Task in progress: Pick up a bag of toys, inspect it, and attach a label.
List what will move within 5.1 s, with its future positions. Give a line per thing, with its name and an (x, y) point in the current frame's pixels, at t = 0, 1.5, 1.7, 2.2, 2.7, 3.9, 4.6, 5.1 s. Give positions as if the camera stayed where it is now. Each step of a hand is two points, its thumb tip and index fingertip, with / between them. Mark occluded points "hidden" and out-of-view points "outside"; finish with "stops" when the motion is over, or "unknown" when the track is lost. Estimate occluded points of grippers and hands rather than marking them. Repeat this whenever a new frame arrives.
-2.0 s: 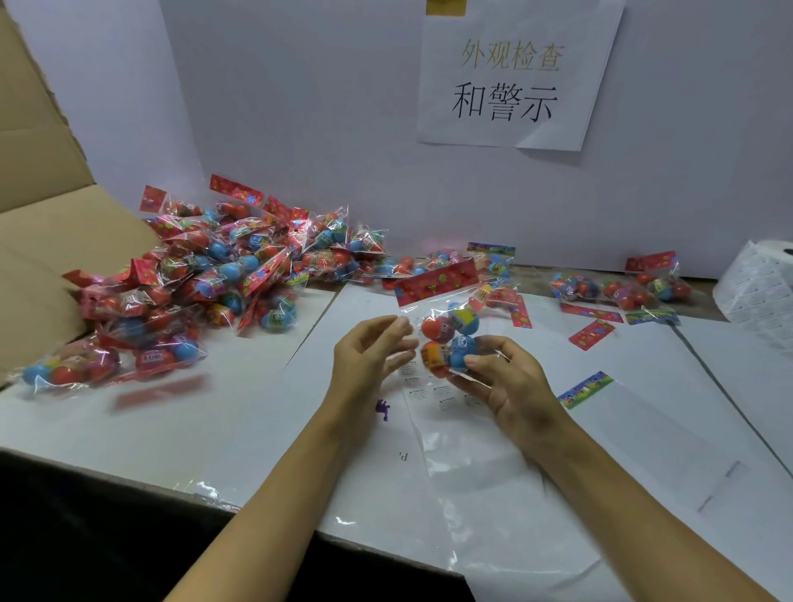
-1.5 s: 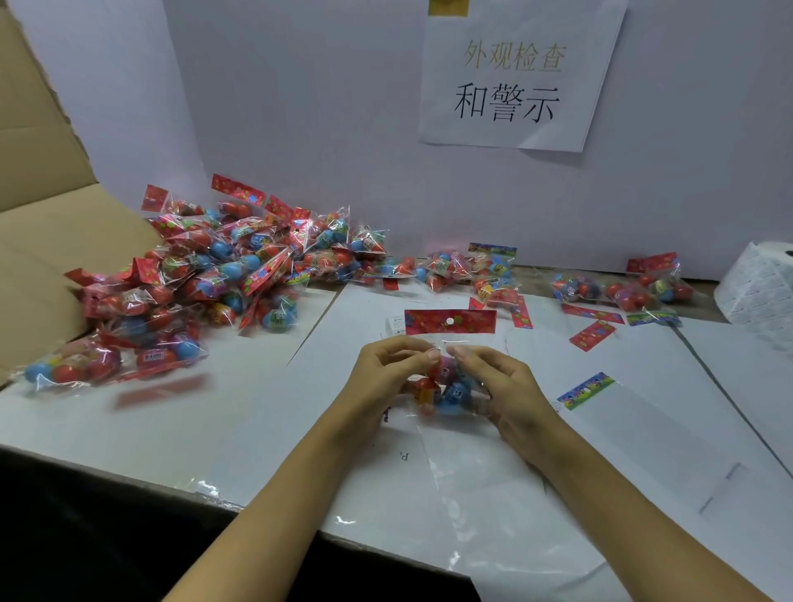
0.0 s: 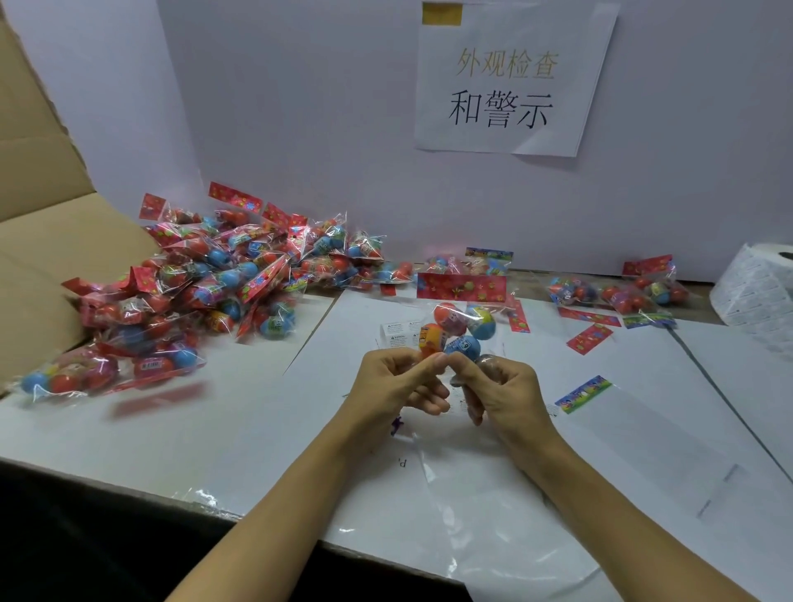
clear bag of toy eggs with red header: (458, 325) (457, 316) (455, 317) (443, 325) (373, 300) (354, 331) stops
strip of white label stickers: (449, 434) (449, 434) (449, 434) (449, 434) (449, 434) (455, 372) (449, 371) (448, 374)
left hand: (446, 353)/(446, 371) (447, 358)/(429, 344) (443, 345)/(427, 333) (426, 340)/(433, 343) (371, 310)/(379, 320) (443, 381)/(427, 324) (449, 387)/(436, 326) (454, 385)/(427, 318)
right hand: (454, 353)/(451, 381) (461, 351)/(459, 334) (465, 343)/(451, 338) (472, 343)/(467, 319) (502, 342)/(503, 330) (466, 363)/(466, 351) (448, 379)/(447, 376) (451, 379)/(456, 379)

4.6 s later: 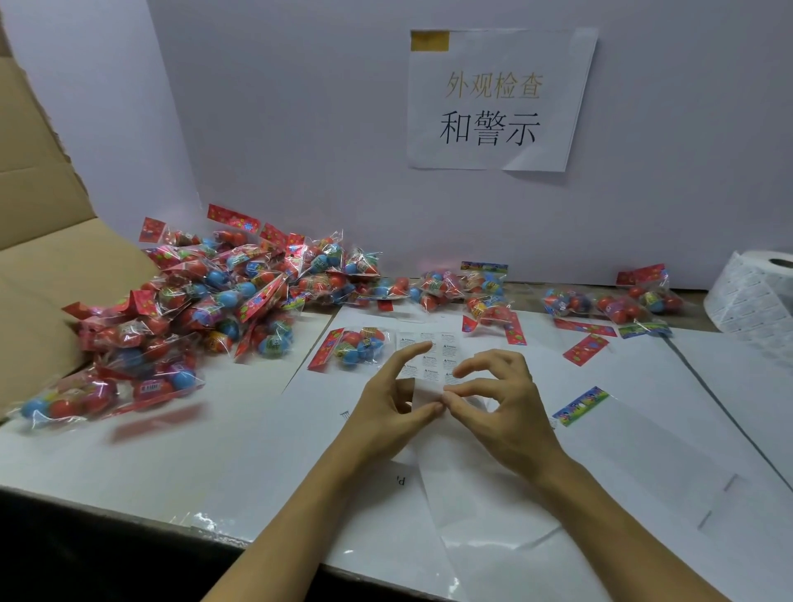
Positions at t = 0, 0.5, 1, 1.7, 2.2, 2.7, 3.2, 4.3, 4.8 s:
clear bag of toy eggs with red header: (352, 349) (352, 349) (352, 349) (352, 349) (352, 349) (353, 348) (360, 358) (445, 403) (443, 404)
strip of white label stickers: (444, 387) (442, 389) (446, 385) (451, 362) (448, 418) stops
small white label sticker: hidden hidden hidden (451, 384) (443, 370) (497, 307) (486, 329) (491, 341) (479, 337)
left hand: (446, 402)/(432, 342) (451, 400)/(423, 334) (443, 400)/(416, 331) (447, 382)/(459, 386) (422, 362)/(443, 376) (389, 368)/(370, 328) (372, 372)/(364, 352) (440, 375)/(443, 372) (439, 383)/(444, 382)
right hand: (444, 394)/(444, 392) (448, 394)/(452, 394) (474, 373)/(474, 373) (449, 389)/(453, 383) (470, 364)/(450, 364) (481, 350)/(475, 318) (463, 363)/(509, 301) (448, 373)/(516, 317) (447, 381)/(515, 315)

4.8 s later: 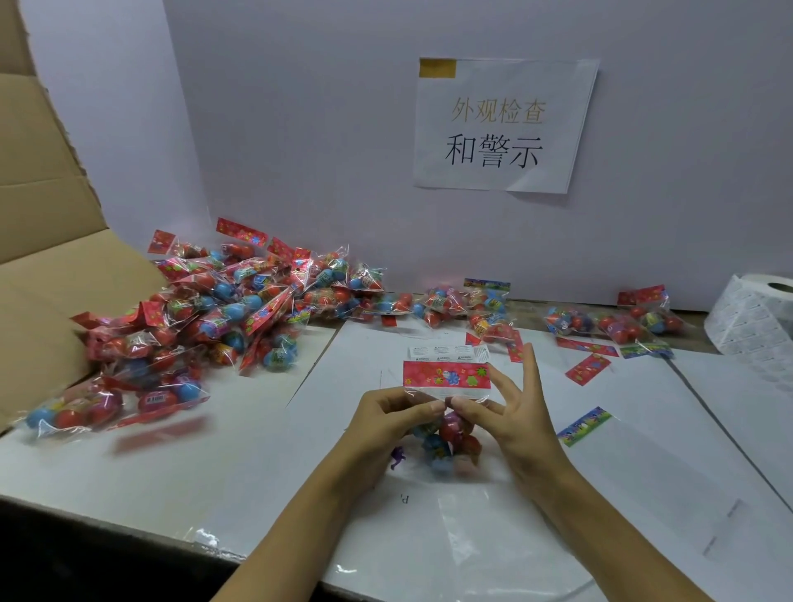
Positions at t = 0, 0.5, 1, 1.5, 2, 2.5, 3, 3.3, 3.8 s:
clear bag of toy eggs with red header: (449, 422) (449, 425) (454, 401) (421, 374) stops
small white label sticker: (483, 355) (498, 347) (541, 355) (464, 388) (449, 397) (448, 398) (452, 402) (448, 394) (448, 393)
left hand: (444, 400)/(448, 400) (447, 398)/(448, 398) (458, 402)/(439, 343) (452, 405)/(438, 362) (450, 404)/(437, 374) (450, 407)/(438, 375) (450, 401)/(443, 375) (445, 392)/(433, 369) (445, 399)/(434, 368)
right hand: (451, 398)/(519, 334) (455, 394)/(533, 333) (498, 365)/(553, 341) (464, 389)/(506, 338) (447, 405)/(492, 338) (448, 404)/(487, 340) (455, 396)/(484, 351) (478, 387)/(491, 355) (455, 396)/(472, 358)

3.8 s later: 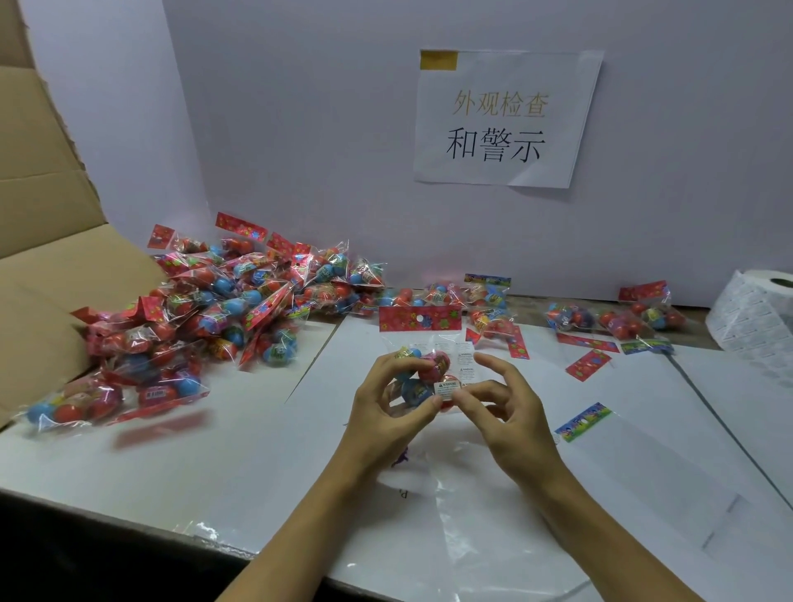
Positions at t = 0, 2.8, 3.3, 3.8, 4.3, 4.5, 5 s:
strip of white label stickers: (461, 425) (461, 425) (439, 404) (443, 399) (436, 398) (463, 393) (516, 493)
clear bag of toy eggs with red header: hidden hidden hidden hidden (357, 330) (401, 331) (426, 344)
clear bag of toy eggs with red header: hidden hidden hidden hidden (274, 419) (334, 419) (328, 418)
left hand: (445, 395)/(434, 364) (442, 409)/(443, 393) (382, 374)/(385, 365) (204, 351)/(180, 315) (300, 362)/(314, 347) (375, 352)/(371, 328) (419, 350)/(418, 314)
right hand: (455, 392)/(471, 354) (482, 416)/(477, 413) (447, 416)/(442, 418) (451, 415)/(445, 416) (454, 414)/(448, 417) (460, 410)/(454, 414) (480, 379)/(490, 356)

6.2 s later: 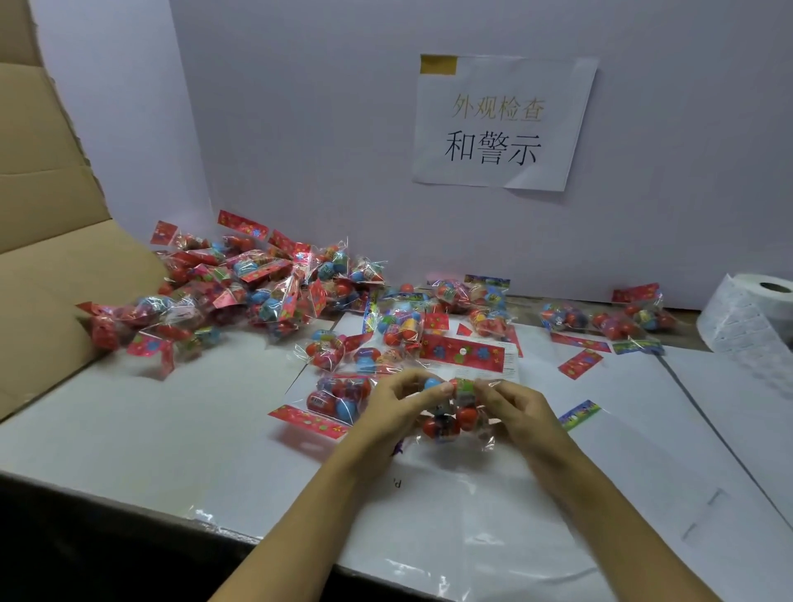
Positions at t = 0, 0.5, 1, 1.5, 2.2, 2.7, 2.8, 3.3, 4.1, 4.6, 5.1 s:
clear bag of toy eggs with red header: (455, 397) (464, 405) (468, 407) (487, 389) (482, 386) (455, 361) (455, 361) (468, 365) (468, 347) (460, 349) (464, 356)
left hand: (455, 385)/(449, 395) (456, 394)/(459, 404) (461, 395)/(462, 401) (459, 386)/(463, 396) (468, 404)/(462, 390) (452, 381)/(446, 367) (454, 381)/(447, 367) (437, 364)/(452, 377) (457, 381)/(448, 375) (454, 382)/(450, 381) (460, 388)/(461, 394)
right hand: (477, 377)/(459, 391) (468, 388)/(464, 397) (472, 393)/(466, 398) (494, 376)/(490, 387) (493, 371)/(481, 371) (473, 387)/(474, 362) (473, 386)/(474, 362) (483, 382)/(490, 373) (485, 378)/(473, 364) (474, 381)/(459, 380) (465, 388)/(461, 399)

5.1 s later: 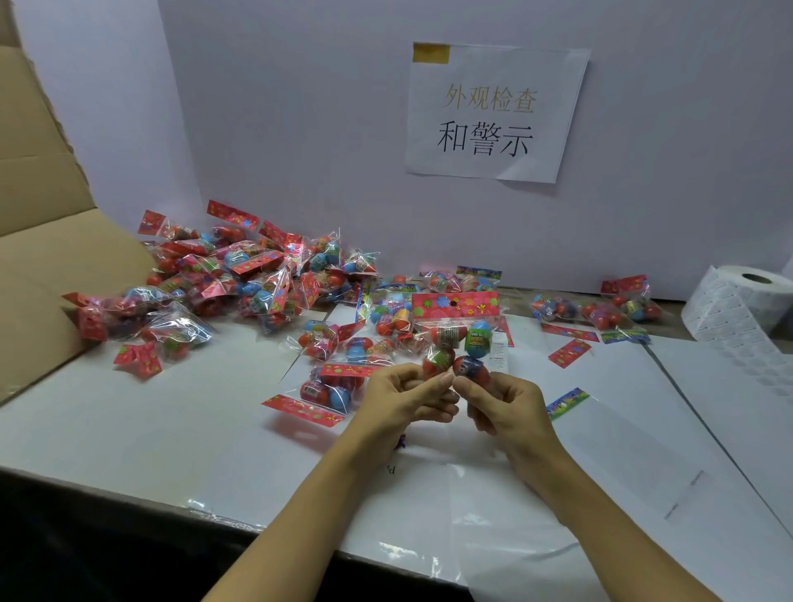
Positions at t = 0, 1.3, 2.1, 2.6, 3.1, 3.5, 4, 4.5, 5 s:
clear bag of toy eggs with red header: (457, 344) (465, 337) (461, 332) (459, 336) (456, 323) (475, 368) (453, 399) (455, 399) (405, 356)
left hand: (453, 375)/(454, 382) (438, 348)/(456, 360) (458, 392)/(456, 385) (438, 361)/(447, 365) (422, 350)/(439, 359) (442, 364)/(449, 378) (449, 386)/(452, 397) (460, 387)/(458, 371) (415, 363)/(395, 340)
right hand: (458, 375)/(454, 387) (508, 349)/(464, 382) (470, 370)/(467, 355) (481, 354)/(466, 374) (510, 346)/(467, 366) (493, 351)/(473, 363) (455, 383)/(447, 381) (461, 382)/(455, 384) (517, 343)/(504, 351)

